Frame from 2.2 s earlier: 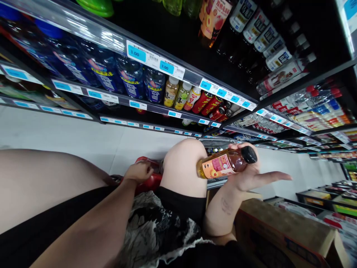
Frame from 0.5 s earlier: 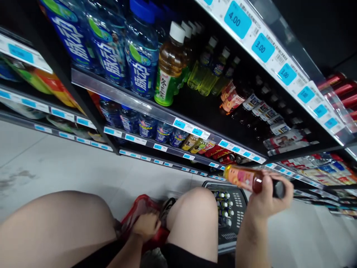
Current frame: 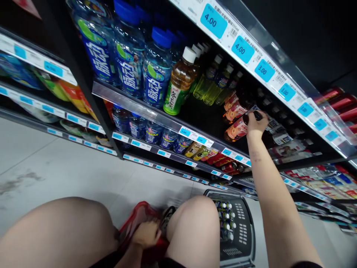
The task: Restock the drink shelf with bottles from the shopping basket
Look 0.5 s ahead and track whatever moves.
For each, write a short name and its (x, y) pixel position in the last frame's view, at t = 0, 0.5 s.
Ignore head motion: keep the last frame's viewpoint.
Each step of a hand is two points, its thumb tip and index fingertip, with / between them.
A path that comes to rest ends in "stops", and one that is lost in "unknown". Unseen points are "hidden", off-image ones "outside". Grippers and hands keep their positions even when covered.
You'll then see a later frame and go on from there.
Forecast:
right hand: (251, 110)/(254, 112) (247, 121)/(253, 120)

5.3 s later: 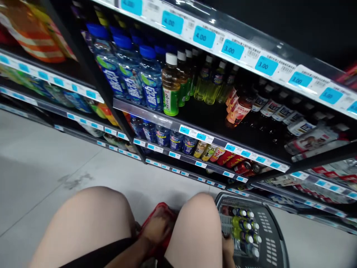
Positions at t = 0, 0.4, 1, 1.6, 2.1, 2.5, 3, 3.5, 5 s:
peach tea bottle with black cap: hidden (236, 225) (208, 249) (206, 234) (210, 242) (207, 248) (214, 255) (226, 262) (208, 245)
right hand: (219, 231)/(225, 239) (241, 224)/(247, 224) (218, 233)/(228, 230) (235, 211)/(207, 206) (264, 236)/(211, 218) (256, 260)/(209, 224) (206, 243)/(225, 231) (233, 241)/(246, 249) (195, 242)/(200, 238)

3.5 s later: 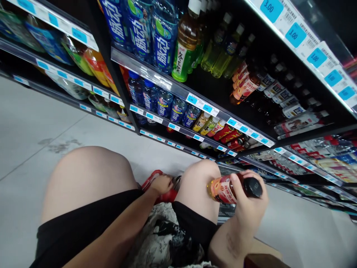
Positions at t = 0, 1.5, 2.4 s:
peach tea bottle with black cap: (230, 189) (221, 177) (222, 172)
right hand: (236, 177)/(245, 182) (210, 177)/(216, 173) (213, 174)/(216, 169)

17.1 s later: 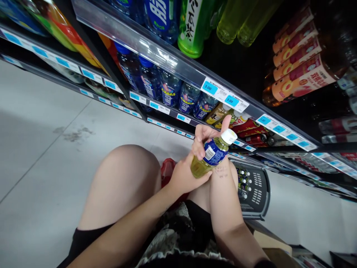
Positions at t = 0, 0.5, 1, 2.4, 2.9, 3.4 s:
yellow drink bottle with blue label: (211, 155) (209, 153) (209, 153) (194, 152) (261, 71) (272, 32)
left hand: (209, 172)/(202, 159) (209, 171)/(202, 154) (210, 172)/(204, 156) (204, 160)/(194, 154) (285, 90)/(252, 77) (282, 53)/(261, 39)
right hand: (212, 116)/(196, 136) (204, 114)/(192, 132) (207, 114)/(188, 133) (195, 110)/(183, 123) unknown

